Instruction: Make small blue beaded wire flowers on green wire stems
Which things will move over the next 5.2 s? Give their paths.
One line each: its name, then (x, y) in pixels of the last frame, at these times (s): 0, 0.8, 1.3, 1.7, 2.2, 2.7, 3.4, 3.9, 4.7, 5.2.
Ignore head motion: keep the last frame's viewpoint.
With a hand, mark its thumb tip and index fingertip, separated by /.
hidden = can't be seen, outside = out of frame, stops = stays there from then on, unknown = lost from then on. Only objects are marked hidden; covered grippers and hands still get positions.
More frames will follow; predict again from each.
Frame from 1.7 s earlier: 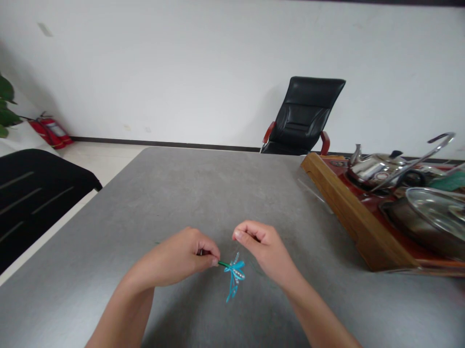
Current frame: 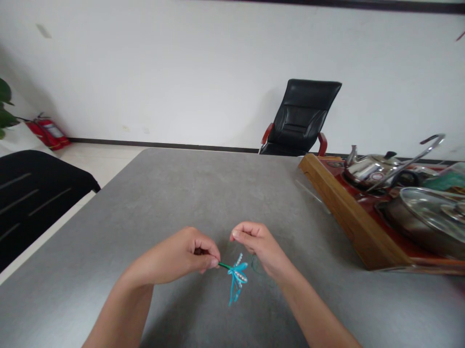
blue beaded flower on green wire stem: (234, 272) (228, 222) (230, 221) (238, 265) (233, 260) (227, 225) (236, 242) (234, 267) (226, 224) (228, 224)
thin green wrapping thread: (254, 264) hidden hidden (257, 266) (264, 266) (225, 245) (256, 272) (261, 262) (223, 243) (254, 275)
left hand: (215, 262)/(212, 276) (211, 224)/(212, 232) (212, 224)/(211, 233) (221, 257)/(216, 270) (214, 254)/(210, 267) (212, 227)/(210, 237) (219, 238)/(218, 251) (216, 260)/(211, 275) (210, 225)/(209, 236) (211, 227)/(210, 238)
right hand: (232, 232)/(232, 241) (234, 253)/(228, 266) (226, 242)/(227, 252) (235, 232)/(234, 240) (245, 231)/(242, 244) (233, 260)/(239, 279) (230, 243)/(232, 250) (240, 231)/(239, 241) (230, 258)/(230, 275) (224, 247)/(224, 255)

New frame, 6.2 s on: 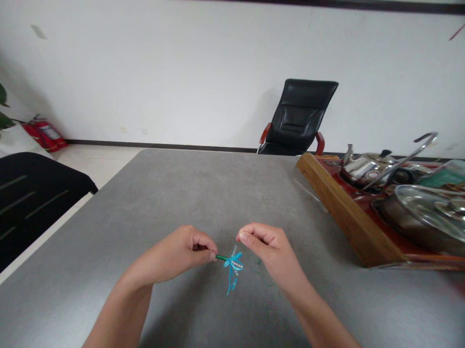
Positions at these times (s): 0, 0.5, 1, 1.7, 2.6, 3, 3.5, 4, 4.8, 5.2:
blue beaded flower on green wire stem: (231, 262) (225, 223) (225, 219) (235, 254) (226, 228) (224, 216) (234, 241) (234, 276) (226, 234) (223, 224)
thin green wrapping thread: (259, 262) (223, 243) (220, 239) (251, 271) (229, 248) (219, 238) (250, 273) (252, 265) (229, 247) (219, 240)
left hand: (212, 255)/(208, 268) (208, 226)/(208, 236) (208, 223)/(210, 231) (219, 248)/(217, 261) (211, 229)/(210, 240) (209, 221)/(212, 227) (217, 240)/(219, 250) (214, 267)/(214, 280) (212, 236)/(214, 246) (212, 228)/(214, 233)
right hand: (240, 233)/(238, 246) (230, 254)/(230, 271) (222, 249)/(221, 260) (229, 241)/(232, 250) (236, 244)/(236, 260) (222, 250)/(222, 263) (225, 245)/(227, 254) (231, 236)/(230, 245) (233, 255)/(232, 272) (230, 256)/(227, 267)

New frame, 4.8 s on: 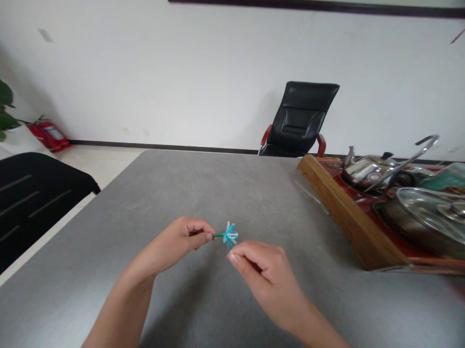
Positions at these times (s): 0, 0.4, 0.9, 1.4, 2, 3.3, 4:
blue beaded flower on green wire stem: (227, 235) (224, 224) (223, 219) (222, 218) (194, 198) (230, 226) (234, 264)
thin green wrapping thread: (230, 248) (221, 241) (219, 237) (254, 261) (297, 289) (308, 280) (311, 277)
left hand: (213, 236)/(215, 246) (213, 229)/(215, 234) (217, 221)/(216, 229) (217, 219)/(220, 226) (188, 203)/(192, 205) (220, 225)/(217, 233) (222, 260)/(220, 270)
right hand: (234, 255)/(233, 272) (231, 256)/(228, 268) (230, 252)/(228, 262) (216, 255)/(216, 228) (308, 282)/(308, 294) (228, 236)/(230, 236) (230, 236)/(230, 240)

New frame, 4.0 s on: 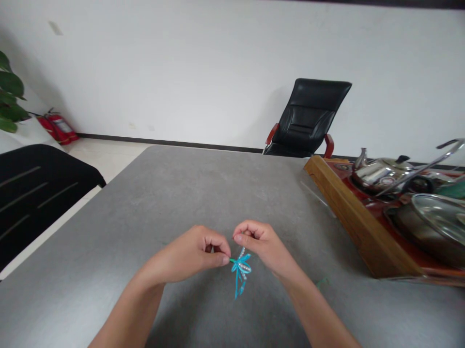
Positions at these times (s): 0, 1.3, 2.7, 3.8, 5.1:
blue beaded flower on green wire stem: (239, 265) (226, 216) (228, 232) (236, 261) (225, 217)
thin green wrapping thread: (320, 284) (303, 291) (303, 295) hidden (292, 287)
left hand: (227, 260)/(224, 271) (218, 220)/(219, 227) (218, 232)/(218, 242) (227, 256)/(225, 266) (215, 221)/(219, 225)
right hand: (235, 236)/(235, 240) (228, 240)/(233, 249) (234, 252)/(237, 268) (235, 239)/(235, 243) (225, 244)/(229, 258)

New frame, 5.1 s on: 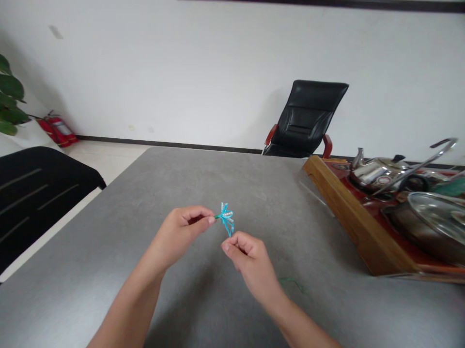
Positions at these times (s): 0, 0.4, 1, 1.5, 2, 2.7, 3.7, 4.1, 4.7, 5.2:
blue beaded flower on green wire stem: (225, 217) (232, 232) (234, 272) (228, 237) (223, 216) (235, 254) (227, 234) (225, 218) (236, 255) (232, 266)
thin green wrapping thread: (291, 283) (295, 286) (301, 284) (299, 287) (287, 281) (295, 285) (296, 286) (292, 282) (299, 285) (300, 286)
left hand: (215, 220)/(219, 224) (221, 232)/(219, 243) (219, 264)/(225, 276) (215, 237)/(219, 246) (212, 221)/(215, 225) (221, 251)/(218, 253) (214, 235)/(214, 241) (214, 220)/(212, 226) (222, 252)/(219, 257) (215, 259)/(219, 267)
right hand: (225, 243)/(228, 256) (224, 241)/(229, 249) (232, 238)/(234, 246) (231, 252)/(230, 264) (223, 244)/(223, 256) (229, 240)/(229, 245) (229, 250)/(231, 265) (224, 242)/(223, 255) (230, 238)/(231, 245) (232, 236)/(232, 249)

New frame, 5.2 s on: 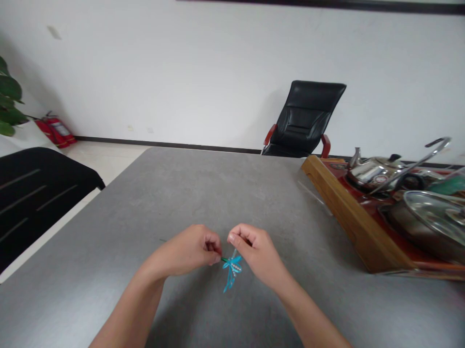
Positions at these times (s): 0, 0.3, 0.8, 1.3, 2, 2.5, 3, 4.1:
blue beaded flower on green wire stem: (231, 265) (229, 228) (227, 216) (237, 232) (236, 262) (230, 214) (237, 219) (236, 256)
left hand: (214, 258)/(218, 266) (217, 230)/(217, 237) (217, 222)/(214, 227) (220, 236)/(221, 240) (215, 254)/(220, 267) (214, 219)/(218, 225) (220, 223)/(224, 230) (213, 249)/(222, 261)
right hand: (230, 235)/(231, 248) (230, 246)/(227, 258) (229, 239)/(226, 250) (225, 236)/(226, 244) (233, 234)/(234, 244) (235, 241)/(229, 246) (231, 233)/(228, 243) (237, 235)/(236, 249)

